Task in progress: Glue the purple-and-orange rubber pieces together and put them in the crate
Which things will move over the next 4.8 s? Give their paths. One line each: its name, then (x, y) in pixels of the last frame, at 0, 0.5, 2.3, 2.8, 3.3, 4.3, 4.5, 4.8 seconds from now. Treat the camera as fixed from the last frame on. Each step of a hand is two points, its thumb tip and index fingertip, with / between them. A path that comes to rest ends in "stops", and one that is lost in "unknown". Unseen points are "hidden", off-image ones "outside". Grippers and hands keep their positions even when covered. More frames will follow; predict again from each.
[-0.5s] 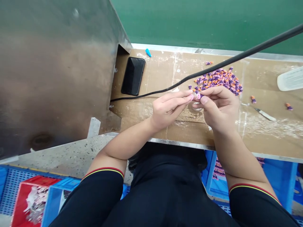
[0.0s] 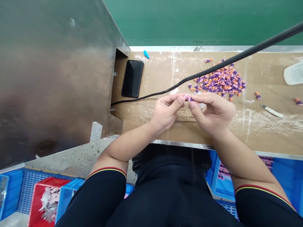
purple-and-orange rubber piece: (190, 99) (190, 100) (281, 168) hidden hidden hidden hidden hidden
small pink rubber piece: (187, 97) (187, 99) (275, 166) hidden hidden hidden hidden hidden
left hand: (186, 96)/(186, 96) (187, 101)/(188, 100) (185, 119)/(181, 109) (174, 106)/(173, 106) (170, 104)/(172, 105) (182, 118)/(178, 109) (181, 118)/(180, 110) (181, 117)/(182, 111)
right hand: (188, 103)/(187, 100) (187, 103)/(185, 105) (268, 165)/(268, 162) (231, 179)/(228, 177) (229, 179)/(224, 177) (228, 178)/(224, 176) (228, 178)/(225, 177) (224, 176)/(226, 176)

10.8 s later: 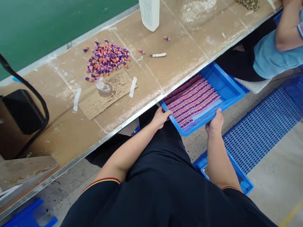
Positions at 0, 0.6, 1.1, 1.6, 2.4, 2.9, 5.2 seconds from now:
blue crate with rows of rubber pieces: (200, 98) (199, 98) (197, 99) (195, 100) (191, 101) (190, 101) (193, 105)
left hand: (174, 113)/(170, 109) (171, 111)/(168, 108) (170, 113)/(168, 109) (178, 116)/(173, 116) (177, 118)/(171, 120) (177, 117)/(171, 120) unknown
right hand: (219, 108)/(214, 111) (217, 105)/(213, 110) (214, 107)/(210, 111) (213, 112)/(209, 114) (193, 121)/(194, 124) (193, 122)/(193, 125) (90, 76)/(96, 78)

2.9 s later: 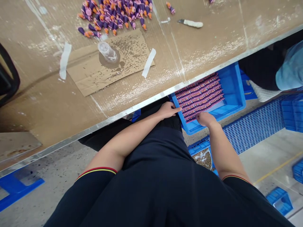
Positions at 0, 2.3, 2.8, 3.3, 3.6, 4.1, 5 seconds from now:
purple-and-orange rubber piece: hidden (93, 23) (100, 44) (102, 48) (96, 51) (75, 11) (62, 22)
small pink rubber piece: hidden hidden hidden hidden hidden (66, 31) (41, 24)
right hand: (198, 118)/(196, 121) (88, 21)/(97, 30) (105, 44)/(102, 49) (105, 49)/(102, 53) (98, 43)/(95, 50) (79, 11)/(72, 10) (54, 19)/(68, 24)

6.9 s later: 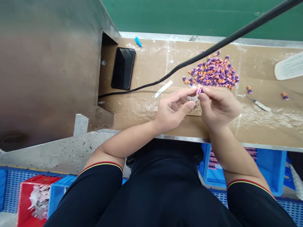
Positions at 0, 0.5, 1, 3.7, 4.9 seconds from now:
purple-and-orange rubber piece: (201, 91) (213, 128) (237, 134) hidden hidden
small pink rubber piece: (198, 90) (219, 115) (233, 133) hidden hidden
left hand: (193, 108)/(199, 91) (194, 109)/(199, 102) (195, 106)/(195, 100) (201, 105)/(194, 106) unknown
right hand: (198, 96)/(196, 93) (219, 127)/(211, 128) (231, 136)/(229, 132) (218, 168)/(217, 167) (220, 166)/(218, 166)

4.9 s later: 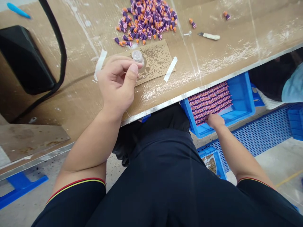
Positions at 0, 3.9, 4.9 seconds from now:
right hand: (206, 120)/(206, 120) (138, 19)/(135, 20) (120, 27)/(119, 34)

